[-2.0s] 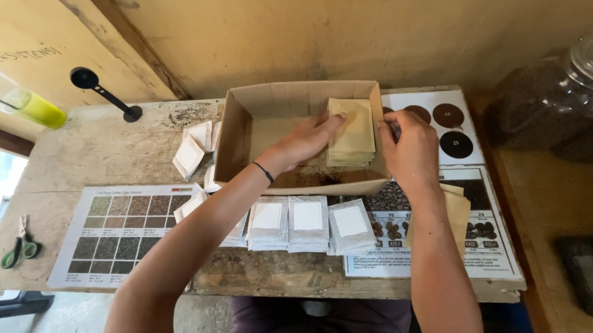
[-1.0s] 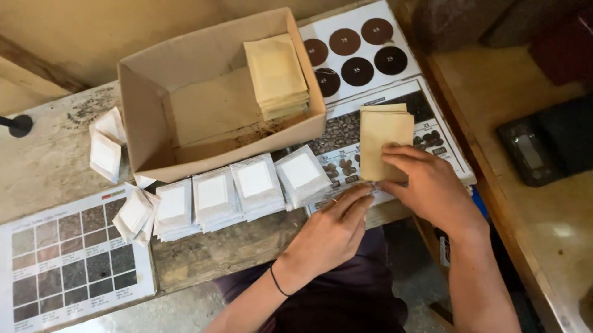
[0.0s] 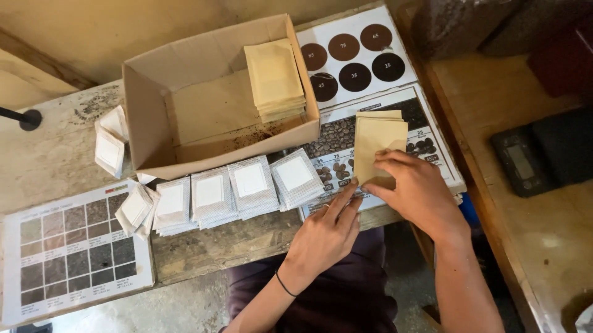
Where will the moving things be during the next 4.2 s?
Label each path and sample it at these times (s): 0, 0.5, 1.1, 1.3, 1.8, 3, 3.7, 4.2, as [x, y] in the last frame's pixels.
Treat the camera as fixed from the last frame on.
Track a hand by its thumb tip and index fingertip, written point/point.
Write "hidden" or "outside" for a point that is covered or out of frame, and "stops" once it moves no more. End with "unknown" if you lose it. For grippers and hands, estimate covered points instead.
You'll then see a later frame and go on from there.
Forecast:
kraft paper pouch: [380, 150] [378, 147] [370, 125] [363, 121] [365, 120] [110, 95] [50, 109] [3, 150]
left hand: [355, 215]/[360, 197] [356, 216]/[360, 202] [357, 207]/[357, 192] [355, 208]/[356, 189] [354, 216]/[358, 205] [227, 179]/[228, 192] [225, 175]/[228, 171] [205, 189]/[215, 180]
right hand: [367, 188]/[374, 167] [362, 181]/[372, 170] [374, 171]/[374, 163] [372, 169]/[371, 161] [414, 164]/[402, 149] [246, 178]/[232, 162] [226, 169]/[219, 159] [226, 192]/[215, 181]

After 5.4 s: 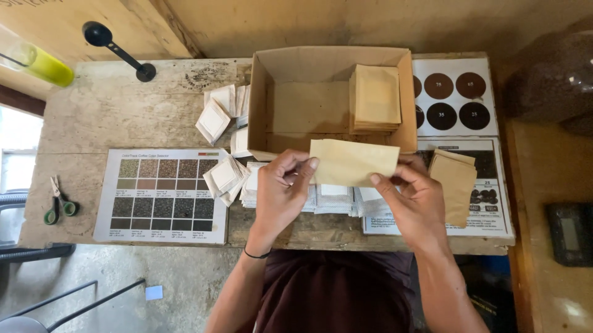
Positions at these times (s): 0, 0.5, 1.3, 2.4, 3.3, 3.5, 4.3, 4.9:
kraft paper pouch: [354, 164] [353, 164] [355, 164] [340, 153] [330, 133] stops
left hand: [315, 162]/[318, 164] [314, 162]/[318, 164] [314, 160]/[321, 157] [300, 136]/[305, 116] [317, 112]/[320, 121] [319, 109]/[345, 114] [322, 107]/[327, 105] [321, 107]/[326, 104]
right hand: [373, 177]/[376, 169] [382, 174]/[388, 169] [385, 175]/[384, 178] [344, 220]/[345, 171] [299, 201]/[325, 148] [293, 193]/[326, 141] [360, 197]/[392, 181] [360, 200]/[384, 181]

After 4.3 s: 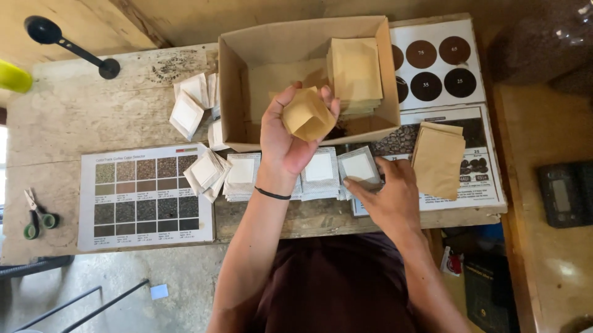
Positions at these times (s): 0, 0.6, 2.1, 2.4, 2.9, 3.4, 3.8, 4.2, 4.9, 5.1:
kraft paper pouch: [307, 114] [306, 114] [311, 113] [312, 116] [309, 120] [307, 121] [311, 125] [310, 126] [307, 123] [304, 122]
white drip coffee filter bag: [359, 168] [359, 169] [334, 171] [335, 173] [337, 178] [335, 181] [336, 183] [334, 184] [341, 176] [339, 181]
left hand: [295, 89]/[301, 86] [294, 89]/[300, 86] [301, 98]/[296, 67] [304, 101]/[298, 70] [305, 109]/[334, 93] [302, 110]/[330, 88] [308, 112]/[321, 86] [307, 113]/[312, 83] [300, 112]/[288, 77] [297, 111]/[284, 78]
right hand: [346, 181]/[379, 161] [346, 184]/[370, 161] [337, 164]/[329, 159] [348, 152]/[333, 155] [339, 152]/[328, 164] [342, 153]/[331, 173] [341, 155]/[332, 176] [341, 158]/[333, 184] [350, 157]/[342, 166] [347, 160]/[340, 169]

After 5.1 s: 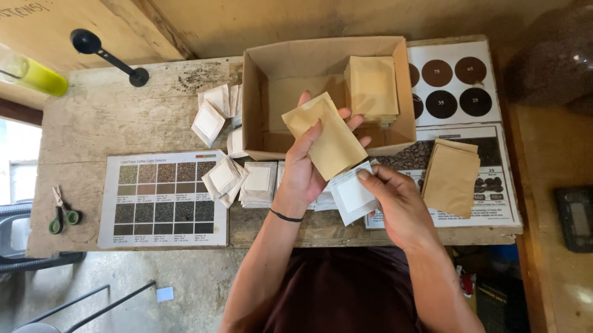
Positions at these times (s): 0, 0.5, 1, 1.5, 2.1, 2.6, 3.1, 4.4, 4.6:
kraft paper pouch: [325, 135] [327, 135] [325, 136] [326, 134] [325, 134] [325, 139] [327, 142] [323, 130] [319, 124]
white drip coffee filter bag: [355, 193] [356, 194] [361, 190] [360, 187] [355, 188] [348, 196] [351, 196] [356, 179] [358, 171]
left hand: [319, 124]/[308, 92] [319, 123]/[309, 92] [317, 125]/[307, 93] [317, 124]/[307, 91] [317, 123]/[307, 90] [319, 128]/[310, 91] [323, 132]/[314, 94] [341, 131]/[337, 105] [344, 152]/[339, 135]
right hand: [365, 173]/[357, 182] [357, 173]/[351, 179] [353, 185]/[358, 163] [351, 178]/[361, 159] [357, 176]/[360, 167] [352, 186]/[353, 174] [362, 176]/[358, 180] [355, 182]/[359, 171] [362, 176]/[367, 165]

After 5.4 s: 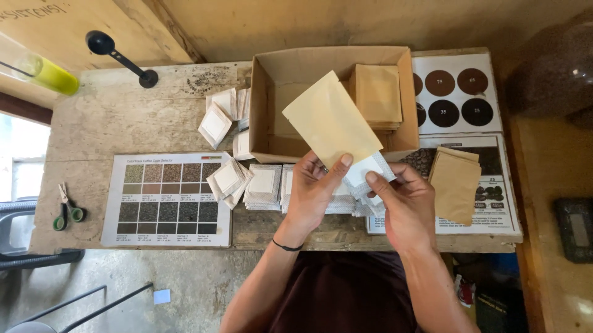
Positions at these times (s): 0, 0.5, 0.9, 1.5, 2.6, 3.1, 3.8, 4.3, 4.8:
kraft paper pouch: [332, 121] [337, 119] [343, 120] [318, 136] [322, 147] [328, 135] [341, 148] [338, 148] [344, 151]
white drip coffee filter bag: [367, 173] [371, 172] [384, 166] [349, 172] [346, 177] [366, 166] [393, 142] [388, 138] [393, 143]
left hand: [354, 156]/[350, 147] [339, 159]/[340, 173] [344, 159]/[340, 155] [307, 126]/[300, 99] [312, 132]/[300, 105] [320, 132]/[296, 96] [310, 143]/[316, 137] [308, 146]/[316, 142] [310, 149]/[316, 144]
right hand: [366, 175]/[372, 168] [372, 173]/[379, 166] [383, 170]/[393, 165] [351, 181]/[346, 181] [352, 172]/[346, 174] [362, 168]/[358, 163] [391, 152]/[394, 147] [391, 147]/[389, 139] [377, 160]/[381, 157]

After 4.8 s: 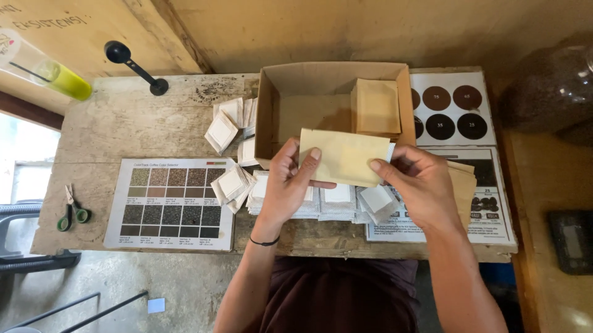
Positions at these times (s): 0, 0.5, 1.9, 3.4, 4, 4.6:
kraft paper pouch: [345, 157] [341, 132] [334, 146] [335, 144] [341, 148] [338, 158]
white drip coffee filter bag: [391, 151] hidden [334, 181] hidden hidden hidden
left hand: [313, 155]/[318, 150] [343, 147]/[349, 154] [335, 137]/[354, 133] [340, 139]/[354, 138] [336, 135]/[363, 139] [321, 130]/[331, 119]
right hand: [375, 166]/[379, 163] [357, 164]/[357, 163] [348, 182]/[348, 176] [342, 183]/[352, 174] [353, 169]/[356, 173] [359, 173]/[358, 186]

